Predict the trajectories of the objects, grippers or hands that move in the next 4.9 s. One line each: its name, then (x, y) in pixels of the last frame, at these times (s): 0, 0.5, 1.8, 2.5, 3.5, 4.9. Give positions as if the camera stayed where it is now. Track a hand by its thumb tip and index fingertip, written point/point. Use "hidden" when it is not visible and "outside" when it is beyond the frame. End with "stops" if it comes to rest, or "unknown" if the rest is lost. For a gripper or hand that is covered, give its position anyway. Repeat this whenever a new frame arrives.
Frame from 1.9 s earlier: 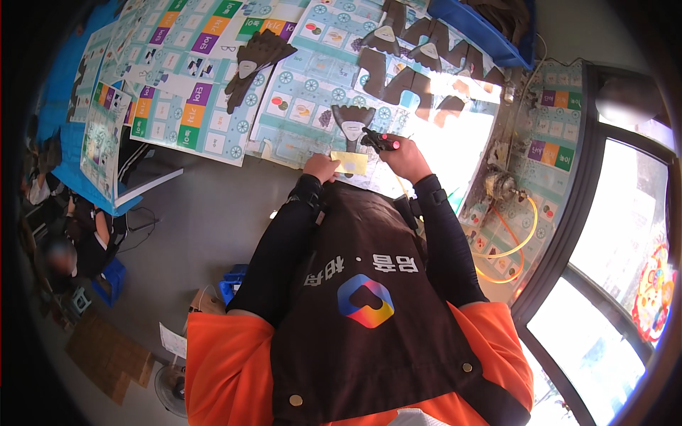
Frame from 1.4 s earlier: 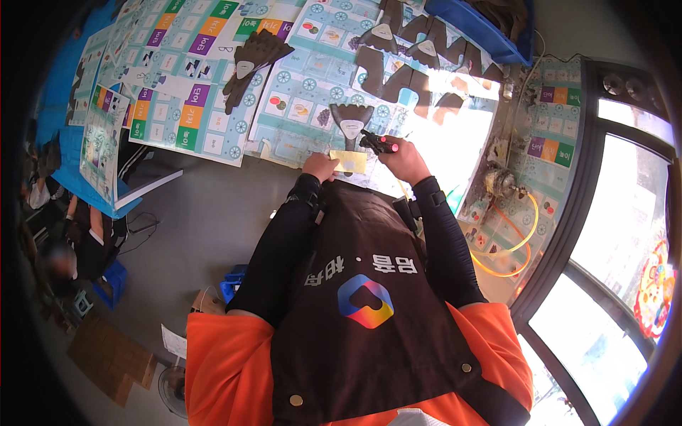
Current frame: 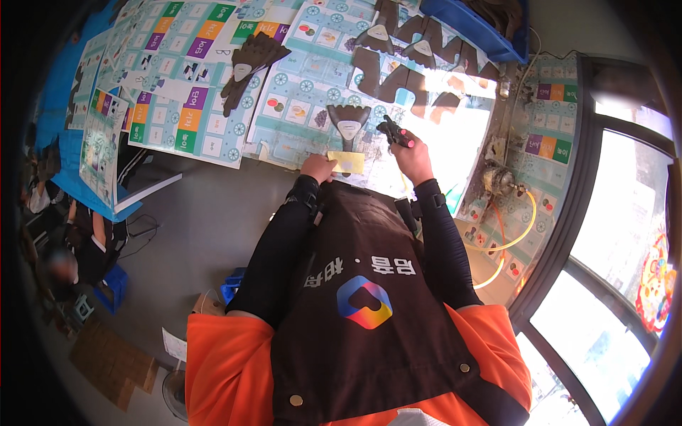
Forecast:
black spray gun with hose: (394, 133) (391, 134) (378, 145) (385, 159) (431, 175) (429, 181)
small yellow card: (346, 162) (347, 161) (348, 162) (345, 163) (263, 131) (263, 131)
brown fan-shaped piece with grey patch: (348, 125) (348, 125) (348, 125) (348, 125) (343, 125) (492, 91)
left hand: (336, 160)/(332, 168) (336, 160)/(332, 168) (336, 161)/(332, 169) (333, 161)/(330, 169) (332, 164)/(319, 161) (477, 80)/(481, 74)
right hand: (395, 145)/(398, 132) (394, 146)/(396, 134) (384, 156)/(383, 149) (392, 172)/(392, 164) (439, 192)/(445, 181) (446, 216)/(448, 213)

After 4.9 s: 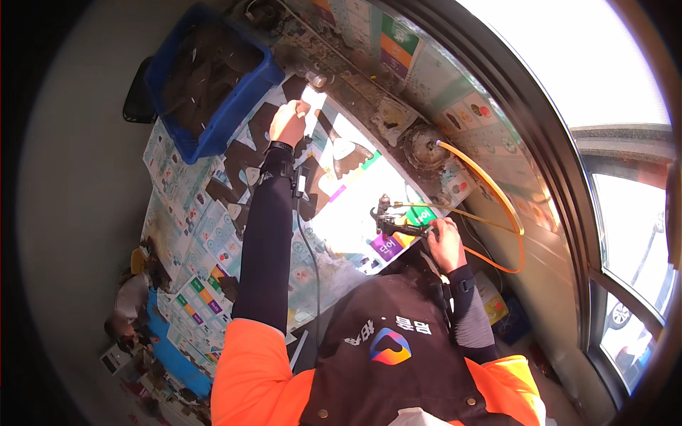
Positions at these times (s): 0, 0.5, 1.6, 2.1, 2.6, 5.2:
brown fan-shaped piece with grey patch: (310, 109) (348, 149) (348, 149) (351, 139) (309, 241) hidden
printed sheet with rows of brown pieces: (286, 154) (286, 154) (288, 168) (285, 184) (255, 287) (211, 358)
left hand: (302, 111)/(298, 101) (282, 280)/(284, 278) (279, 224)/(280, 216) (284, 242)/(278, 230) (288, 320)/(281, 311) (409, 329)/(404, 328)
right hand: (433, 233)/(434, 225) (405, 210)/(402, 202) (457, 273)/(459, 264) (459, 269)/(459, 261) (425, 241)/(424, 236) (285, 371)/(284, 369)

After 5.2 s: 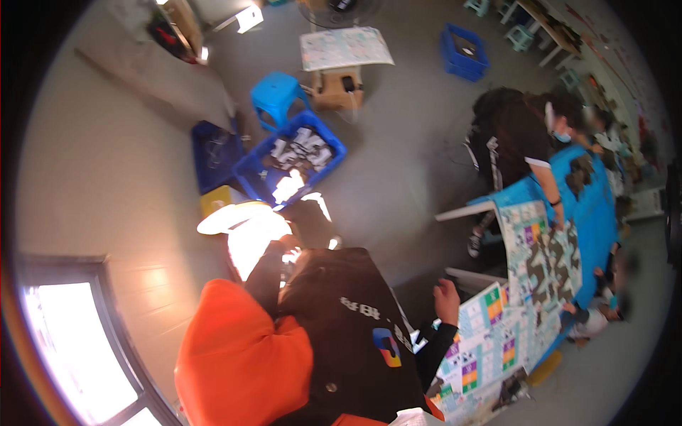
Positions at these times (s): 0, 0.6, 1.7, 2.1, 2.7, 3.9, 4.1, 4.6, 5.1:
large stack of brown fabric pieces: (299, 144) (299, 144) (299, 144) (282, 157) (282, 157) (433, 143) (487, 187) (484, 243) (451, 274)
left hand: (295, 249)/(302, 246) (308, 240)/(311, 242) (289, 173)/(278, 181) (294, 169)/(281, 177) (294, 168)/(292, 174) (419, 167)/(412, 147) (456, 221)/(476, 196) (463, 227)/(482, 207) (454, 229)/(451, 228)
right hand: (437, 287)/(442, 280) (441, 264)/(442, 259) (427, 215)/(427, 218) (411, 202)/(413, 205) (404, 199)/(405, 201) (392, 177)/(434, 155) (470, 218)/(478, 198) (476, 269)/(484, 247) (441, 294)/(453, 275)

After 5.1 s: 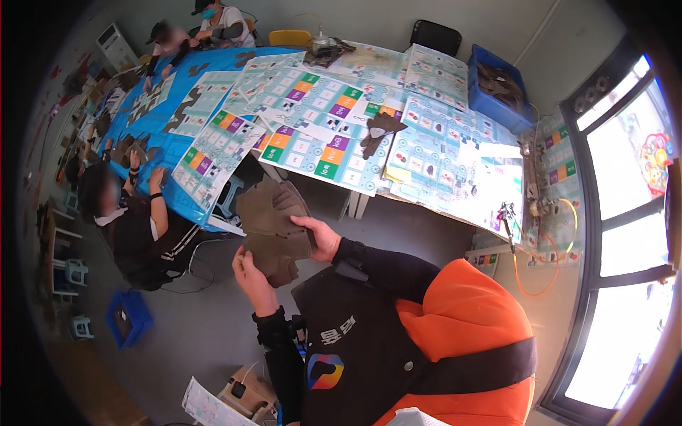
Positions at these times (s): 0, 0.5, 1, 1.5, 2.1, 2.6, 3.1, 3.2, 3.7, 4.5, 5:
large stack of brown fabric pieces: (273, 229) (347, 179) (424, 98) (419, 112) (422, 110) (412, 118) stops
left hand: (246, 253)/(248, 254) (313, 210)/(297, 199) (303, 279)/(302, 280) (327, 346)/(329, 349) (336, 330)/(340, 332) (348, 346)/(351, 343) (366, 342)/(368, 344) (368, 342)/(372, 344) (346, 352)/(350, 348) (352, 348)/(356, 345) (353, 347)/(356, 344)
right hand: (295, 216)/(275, 219) (350, 180)/(339, 177) (427, 109)/(424, 104) (429, 121)/(428, 118) (416, 135)/(416, 128) (355, 222)/(355, 221) (353, 232)/(351, 230) (345, 234)/(348, 233) (354, 235)/(352, 232) stops

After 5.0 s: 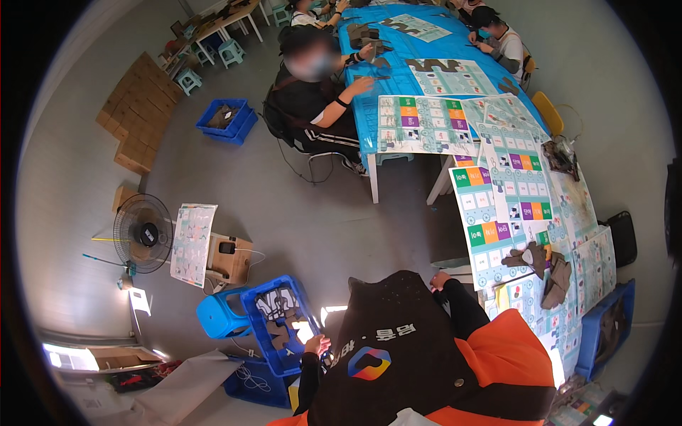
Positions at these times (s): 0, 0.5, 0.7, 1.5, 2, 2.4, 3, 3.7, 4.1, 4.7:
left hand: (322, 335)/(325, 336) (323, 334)/(326, 336) (325, 339)/(328, 340) (323, 336)/(326, 336) (330, 343)/(333, 344) (328, 344)/(330, 344) (351, 356)/(351, 357) (328, 181)/(340, 202) (335, 288)/(341, 303) (319, 334)/(316, 341)
right hand: (431, 285)/(432, 286) (415, 259)/(417, 265) (415, 264)/(418, 270) (423, 271)/(424, 277) (418, 266)/(420, 273) (402, 247)/(404, 245) (365, 158)/(365, 122) (368, 175)/(354, 154) (338, 161)/(336, 152) (398, 215)/(394, 214)

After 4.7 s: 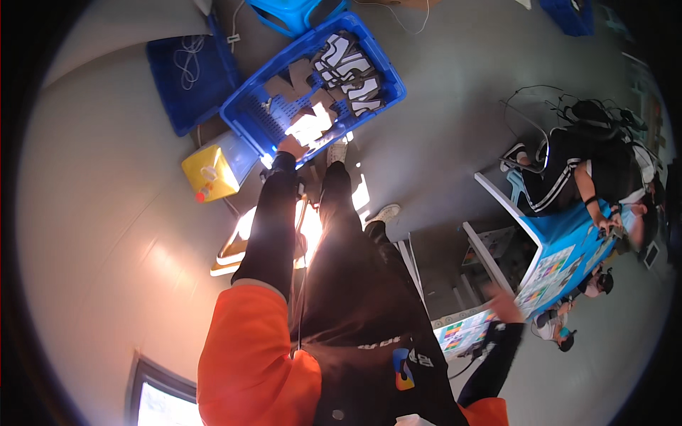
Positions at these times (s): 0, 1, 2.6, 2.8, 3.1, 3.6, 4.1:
small stack of brown fabric pieces: (312, 120) hidden (489, 248) (480, 281) (427, 305) (415, 329) (412, 357)
left hand: (315, 143)/(299, 135) (298, 131)/(292, 117) (490, 303)/(498, 284) (476, 322)/(480, 303) (516, 399)/(516, 402) (486, 256)/(495, 250) (378, 211)/(374, 197)
right hand: (500, 307)/(501, 296) (433, 298)/(435, 290) (495, 314)/(494, 294) (485, 335)/(485, 326) (437, 339)/(432, 333) (416, 356)/(411, 349) (408, 372)/(409, 367)

